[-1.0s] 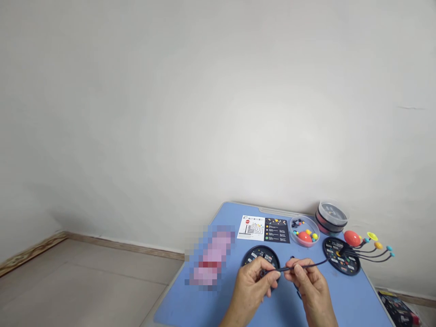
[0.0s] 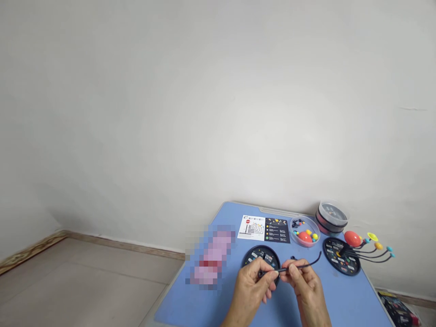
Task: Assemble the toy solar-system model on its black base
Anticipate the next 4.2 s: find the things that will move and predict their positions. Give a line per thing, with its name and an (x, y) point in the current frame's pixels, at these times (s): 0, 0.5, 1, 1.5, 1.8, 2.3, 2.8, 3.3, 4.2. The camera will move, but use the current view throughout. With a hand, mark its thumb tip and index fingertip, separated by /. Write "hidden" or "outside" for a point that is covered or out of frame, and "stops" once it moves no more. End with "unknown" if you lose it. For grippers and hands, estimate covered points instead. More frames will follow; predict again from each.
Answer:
straight black connector arm: (274, 271) (276, 252) (273, 252) (274, 251) (274, 251) (274, 253) stops
long curved black rod: (304, 266) (304, 251) (300, 250) (301, 248) (302, 248) (301, 250) (304, 250) (305, 252) (302, 255)
left hand: (278, 271)/(271, 280) (265, 262)/(268, 247) (268, 253)/(270, 250) (269, 253)/(269, 251) (267, 254)/(269, 252) (266, 256)/(270, 255) (265, 256)/(270, 256) (271, 255)/(277, 252) (281, 252)/(284, 260)
right hand: (291, 266)/(287, 271) (295, 249)/(292, 249) (289, 249)/(287, 251) (290, 249)/(289, 249) (286, 254)/(287, 250) (289, 250)/(286, 248) (291, 249)/(288, 252) (291, 250)/(289, 252) (289, 252)/(288, 254)

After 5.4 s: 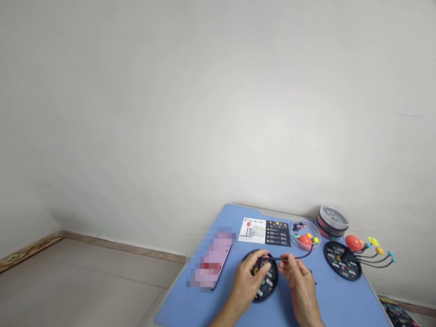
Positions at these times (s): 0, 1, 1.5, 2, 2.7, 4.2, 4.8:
straight black connector arm: (271, 259) (269, 264) (268, 265) (269, 267) (269, 268) (273, 268) (269, 266)
long curved black rod: (298, 257) (295, 262) (294, 260) (288, 251) (285, 268) (294, 268) (296, 266)
left hand: (267, 263)/(270, 254) (262, 264)/(263, 265) (259, 266)/(260, 272) (259, 265)/(262, 270) (261, 265)/(263, 268) (274, 267)/(280, 271) (269, 268)/(273, 271)
right hand: (290, 256)/(283, 258) (285, 264)/(281, 260) (293, 265)/(289, 266) (297, 250)/(289, 257) (281, 270)/(277, 271) (284, 270)/(278, 275) (287, 266)/(279, 268)

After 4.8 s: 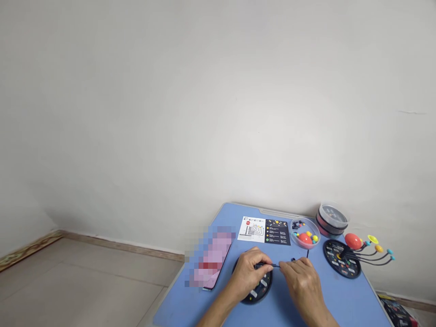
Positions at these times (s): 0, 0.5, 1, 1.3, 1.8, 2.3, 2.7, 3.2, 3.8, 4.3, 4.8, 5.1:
straight black connector arm: (268, 265) (266, 264) (265, 266) (266, 268) (266, 268) (266, 268) (265, 268) (263, 264) (264, 263) (262, 264) (259, 264) (257, 265)
long curved black rod: (296, 264) (295, 264) (294, 266) (295, 267) (294, 268) (294, 269) (292, 268) (288, 264) (287, 262) (287, 263) (286, 261) (282, 258)
left hand: (269, 266)/(273, 270) (269, 268)/(268, 257) (269, 266)/(270, 264) (270, 266)/(270, 266) (269, 267)/(269, 266) (270, 266)/(270, 267) (269, 266)/(268, 269) (267, 260)/(266, 264) (267, 261)/(267, 263) (267, 262)/(266, 265) (259, 268)/(261, 257) (253, 262)/(258, 266)
right hand: (287, 265)/(278, 267) (286, 266)/(277, 265) (285, 268)/(276, 267) (286, 268)/(276, 267) (287, 268)/(276, 266) (287, 268)/(275, 265) (284, 267)/(272, 268) (279, 271)/(272, 262) (278, 259)/(279, 262) (276, 259)/(278, 261) (276, 258)/(277, 260) (275, 260)/(273, 258)

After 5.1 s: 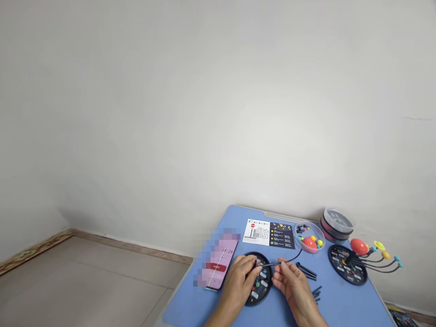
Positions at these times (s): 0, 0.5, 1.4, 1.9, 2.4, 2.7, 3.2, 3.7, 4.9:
straight black connector arm: (265, 265) (277, 265) stops
long curved black rod: (290, 260) (299, 261) stops
straight black connector arm: (307, 269) (307, 269) (307, 269) (307, 269) (304, 265) (310, 264) (302, 280) (301, 275) (290, 275)
left hand: (259, 264)/(264, 268) (252, 274)/(255, 267) (258, 268)/(263, 262) (260, 267)/(263, 258) (257, 268)/(263, 259) (262, 262)/(265, 255) (279, 278)/(283, 265) (290, 274)/(293, 280) (290, 276)/(288, 277)
right hand: (281, 262)/(278, 261) (278, 289)/(277, 289) (272, 295)/(265, 294) (313, 267)/(307, 272) (311, 266)/(306, 273) (318, 266)/(313, 271) (307, 281)/(300, 286) (311, 276)/(308, 282) (324, 282)/(316, 285)

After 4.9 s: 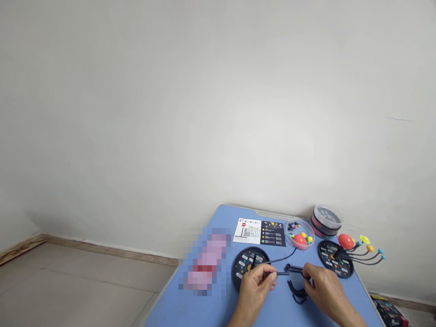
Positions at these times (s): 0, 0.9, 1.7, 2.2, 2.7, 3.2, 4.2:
straight black connector arm: (279, 273) (278, 268) (282, 264) (280, 267) (281, 266) stops
short curved black rod: (307, 281) (322, 259) (305, 256) (295, 267) (304, 266) (302, 269) (306, 269)
left hand: (279, 274)/(278, 275) (282, 267)/(281, 269) (284, 262)/(282, 265) (289, 267)/(286, 272) (288, 265)/(293, 270) (288, 266)/(292, 271) (290, 268)/(292, 269)
right hand: (312, 278)/(305, 281) (314, 264)/(309, 260) (301, 264)/(295, 259) (293, 272)/(289, 273) (303, 278)/(293, 273) (304, 283)/(292, 280) (305, 268)/(303, 265)

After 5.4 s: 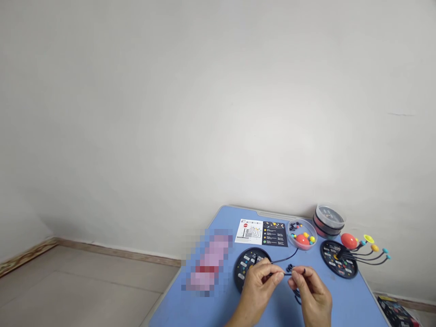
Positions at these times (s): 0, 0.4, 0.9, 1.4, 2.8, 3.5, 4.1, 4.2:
straight black connector arm: (279, 273) (274, 264) (267, 251) (271, 253) (262, 253) (260, 257) (263, 261) (264, 261)
short curved black rod: (299, 274) (298, 265) (286, 252) (290, 253) (279, 253) (288, 253) (281, 256) (280, 256)
left hand: (284, 270)/(287, 281) (267, 270)/(269, 251) (255, 252)/(258, 249) (259, 254)/(262, 250) (256, 258)/(259, 250) (257, 261)/(260, 254) (254, 264)/(257, 263) (255, 264)/(257, 263)
right hand: (294, 274)/(293, 274) (296, 261)/(296, 263) (285, 250)/(284, 245) (289, 253)/(289, 248) (266, 250)/(260, 258) (265, 252)/(263, 263) (273, 254)/(262, 250) (291, 252)/(281, 244)

